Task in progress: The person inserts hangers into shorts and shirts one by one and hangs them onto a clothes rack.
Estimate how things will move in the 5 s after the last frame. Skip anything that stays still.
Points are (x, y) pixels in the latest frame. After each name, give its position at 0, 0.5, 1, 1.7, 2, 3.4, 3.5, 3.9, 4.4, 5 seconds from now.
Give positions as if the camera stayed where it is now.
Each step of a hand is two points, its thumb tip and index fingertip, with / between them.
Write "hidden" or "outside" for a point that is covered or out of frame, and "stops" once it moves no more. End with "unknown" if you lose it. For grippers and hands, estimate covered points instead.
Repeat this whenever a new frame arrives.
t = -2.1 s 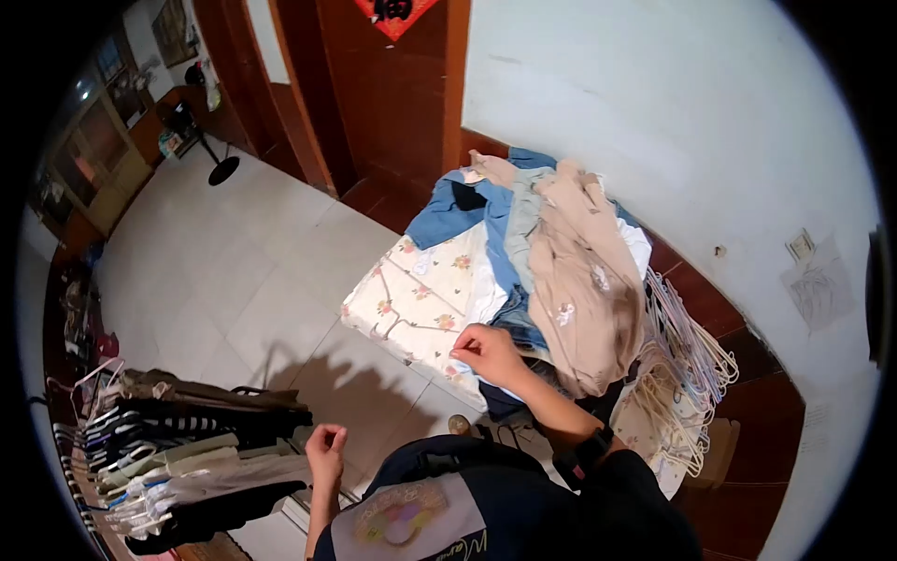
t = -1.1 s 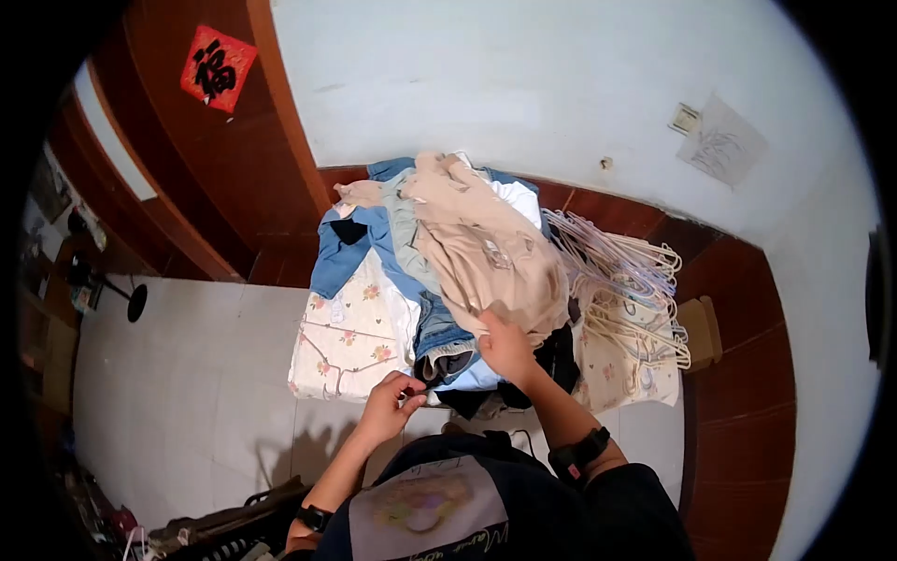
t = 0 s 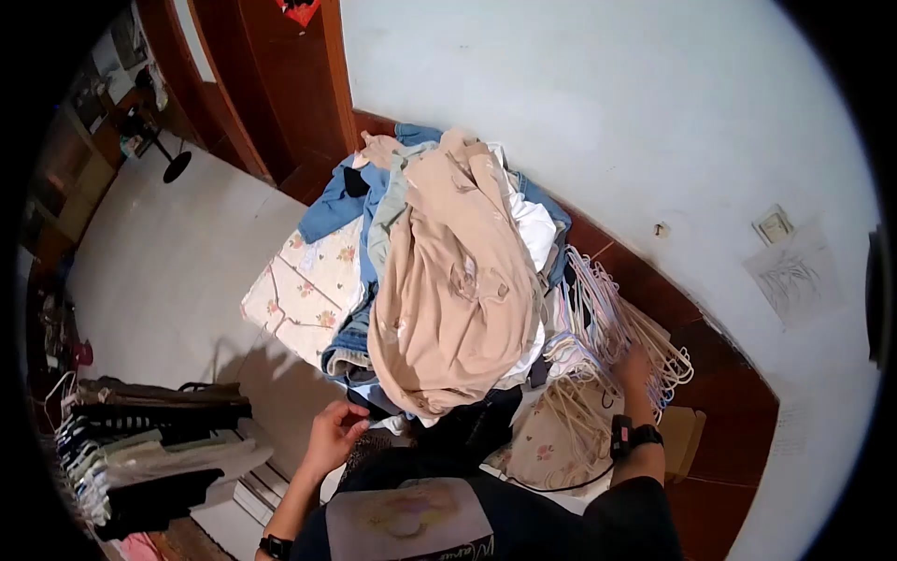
bunch of pastel hangers: (596, 323) (596, 323) (609, 329) (627, 333) (639, 328) (220, 264) (225, 269) (279, 282) (283, 287) (296, 298)
blue plastic hanger: hidden hidden hidden hidden hidden (341, 284) (348, 284) (317, 244) (291, 255) (307, 218)
left hand: (368, 422)/(365, 413) (555, 384)/(557, 372) (577, 344)/(567, 334) (614, 339)/(607, 345) (626, 347)/(616, 333) (205, 325)/(215, 294) (195, 319)/(209, 293) (251, 309)/(270, 306) (281, 313)/(286, 313) (286, 318)/(287, 321)
right hand: (615, 359)/(633, 338) (640, 343)/(637, 339) (581, 365)/(589, 352) (613, 368)/(616, 365) (630, 373)/(638, 366) (209, 298)/(212, 292) (214, 300)/(218, 296) (267, 314)/(273, 305) (290, 309)/(295, 298) (298, 279)/(300, 272)

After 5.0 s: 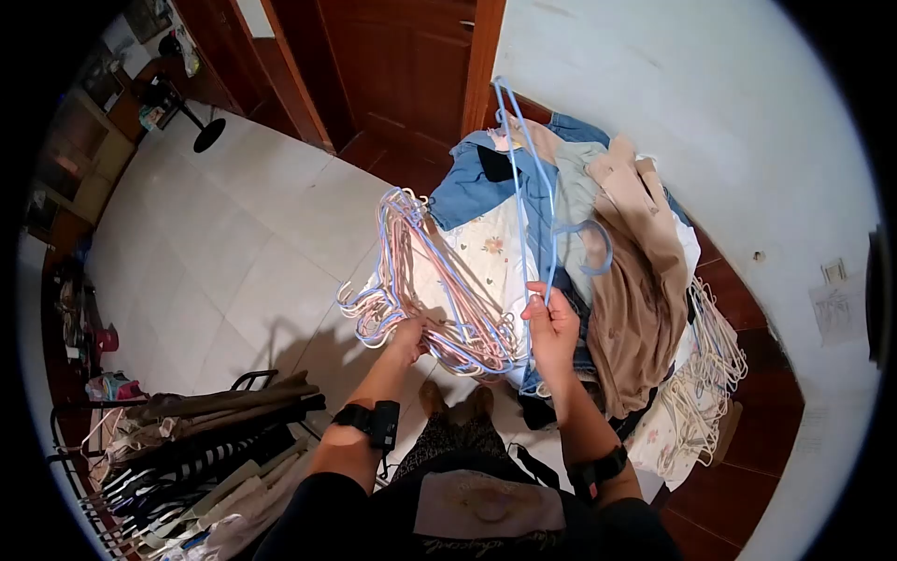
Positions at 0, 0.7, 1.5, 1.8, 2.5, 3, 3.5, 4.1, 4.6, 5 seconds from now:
beige collared shirt: (634, 278) (634, 278) (634, 278) (634, 278) (665, 304) (713, 421) (613, 354) (639, 320) (633, 537) outside
bunch of pastel hangers: (428, 292) (410, 276) stops
blue plastic hanger: (540, 224) (447, 250) (534, 389) (731, 322) (727, 325) (714, 302) (744, 410) (705, 300) (691, 248) (701, 221)
pale green shirt: (575, 210) (575, 210) (575, 210) (575, 210) (575, 210) (575, 210) (575, 210) (599, 248) (617, 279) (581, 311)
left hand: (430, 318)/(432, 322) (442, 336)/(432, 317) (476, 395)/(474, 387) (571, 352)/(595, 330) (662, 394)/(683, 382) (706, 552)/(709, 544) (655, 430)/(656, 390) (709, 496)/(725, 429) unknown
right hand: (532, 296)/(526, 286) (465, 337)/(456, 334) (510, 418)/(499, 390) (731, 364)/(738, 346) (714, 373)/(717, 362) (686, 372)/(691, 353) (718, 449)/(726, 443) (651, 365)/(685, 324) (679, 286)/(682, 274) (692, 253)/(689, 245)

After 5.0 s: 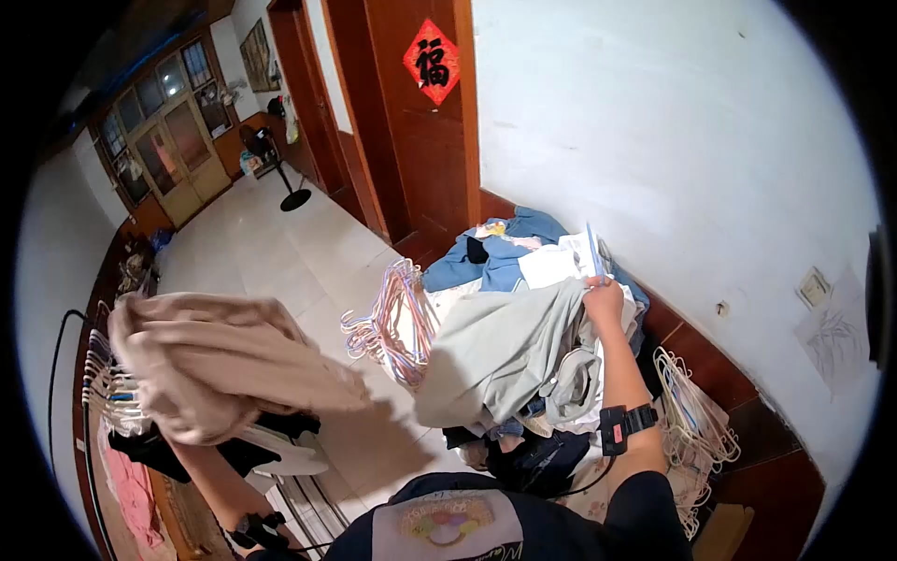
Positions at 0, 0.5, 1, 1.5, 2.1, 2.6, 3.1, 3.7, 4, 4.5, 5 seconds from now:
beige collared shirt: (224, 362) (343, 379) (286, 400) (198, 411) (183, 420) (198, 435) (196, 439) (224, 436) (211, 435) (225, 433) (243, 443)
blue plastic hanger: (596, 258) (388, 293) (255, 307) (172, 302) (194, 370) (234, 402) (261, 412) (239, 397) (230, 403) (206, 404) (211, 429)
pale green shirt: (505, 351) (420, 360) stops
left hand: (137, 334)/(147, 318) (330, 368)/(336, 354) (266, 366)/(265, 340) (155, 385)/(151, 371) (158, 402)/(166, 396) (182, 400)/(190, 394) (229, 421)/(226, 412) (229, 397)/(220, 404) (206, 399)/(200, 397) (195, 403)/(191, 405) (203, 432)/(194, 435)
right hand: (588, 287)/(590, 283) (390, 375)/(402, 329) (286, 362)/(278, 343) (195, 336)/(188, 322) (198, 371)/(192, 358) (243, 387)/(236, 387) (249, 419)/(245, 415) (253, 393)/(256, 388) (299, 365)/(305, 362) (282, 426)/(281, 398) (297, 386)/(296, 381)

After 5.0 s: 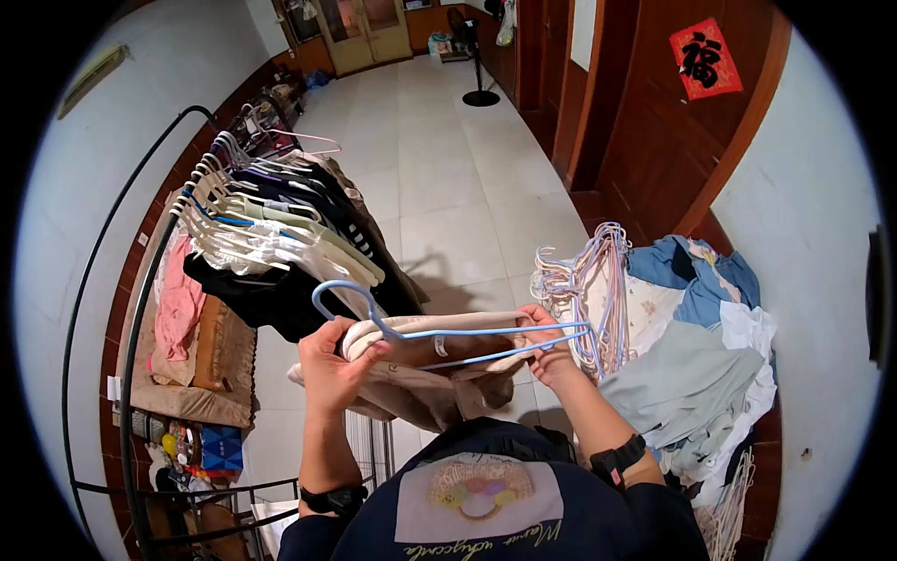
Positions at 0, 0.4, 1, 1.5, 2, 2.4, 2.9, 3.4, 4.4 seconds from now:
beige collared shirt: (437, 372) (451, 368) (454, 364) (453, 367) (459, 345) (430, 347) (428, 364) (409, 364) (419, 355)
blue plastic hanger: (406, 341) (398, 334) (391, 339) (393, 343) (392, 336) (383, 342) (370, 350) (351, 351) (381, 307)
left hand: (391, 341)/(367, 337) (382, 334)/(361, 329) (377, 333)/(360, 332) (394, 326)/(385, 330) (407, 326)/(389, 333) (398, 333)/(380, 315) (378, 348)/(377, 332) (370, 347)/(365, 341) (340, 322)/(353, 313)
right hand: (516, 319)/(516, 313) (548, 328)/(546, 315) (592, 325)/(553, 310) (543, 354)/(553, 327) (540, 327)/(540, 306) (495, 336)/(498, 296) (495, 306)/(493, 299) (459, 337)/(455, 311) (504, 298)/(498, 280)

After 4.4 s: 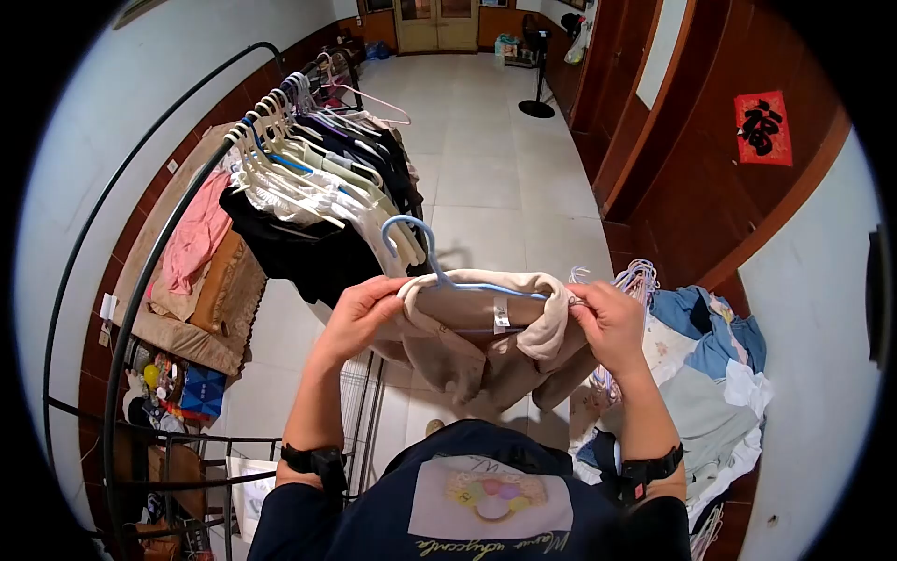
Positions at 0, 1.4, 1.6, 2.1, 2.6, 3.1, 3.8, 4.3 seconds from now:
beige collared shirt: (476, 344) (479, 343) (479, 341) (466, 336) (460, 336) (469, 333) (473, 335) (471, 325)
blue plastic hanger: (448, 288) (464, 295) (456, 298) (445, 292) (442, 289) (448, 287) (488, 275) (466, 270)
left hand: (400, 292)/(414, 286) (443, 295)/(429, 287) (439, 298)/(428, 289) (432, 295)/(419, 285) (426, 294)/(411, 292) (421, 290)/(411, 279) (373, 303)/(373, 305) (387, 306)/(375, 271)
right hand: (568, 307)/(567, 289) (539, 282)/(549, 290) (546, 264)/(548, 277) (550, 291)/(550, 280) (522, 288)/(521, 272) (531, 286)/(525, 269) (561, 283)/(556, 267) (549, 268)/(545, 248)

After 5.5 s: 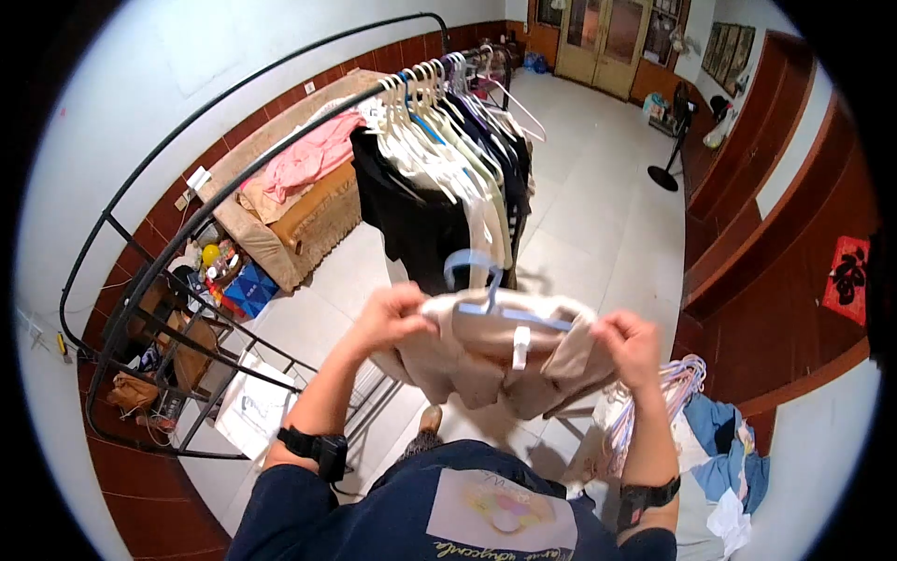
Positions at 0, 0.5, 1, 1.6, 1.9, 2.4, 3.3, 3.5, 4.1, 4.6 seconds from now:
beige collared shirt: (498, 358) (395, 283) (371, 205) (385, 205) (407, 212) (433, 242) stops
blue plastic hanger: (493, 311) (399, 201) (373, 137) (387, 153) (385, 155) (385, 155) hidden hidden hidden hidden
pale green shirt: (684, 498) (684, 498) (684, 498) (684, 498) (684, 498) (684, 498) hidden outside (768, 545) (793, 462)
left hand: (434, 329)/(427, 312) (359, 205)/(360, 202) (347, 144)/(346, 142) (358, 155)/(359, 151) (336, 168)/(337, 160) (371, 286)/(373, 284) (687, 522)/(689, 516) (698, 518)/(697, 522) (728, 434)/(724, 442) (792, 442)/(807, 430)
right hand: (585, 332)/(591, 334) (474, 251)/(478, 248) (420, 165)/(429, 166) (439, 184)/(444, 170) (474, 240)/(484, 235) (567, 384)/(578, 380) (660, 527)/(667, 523) outside outside (809, 436)/(818, 434)

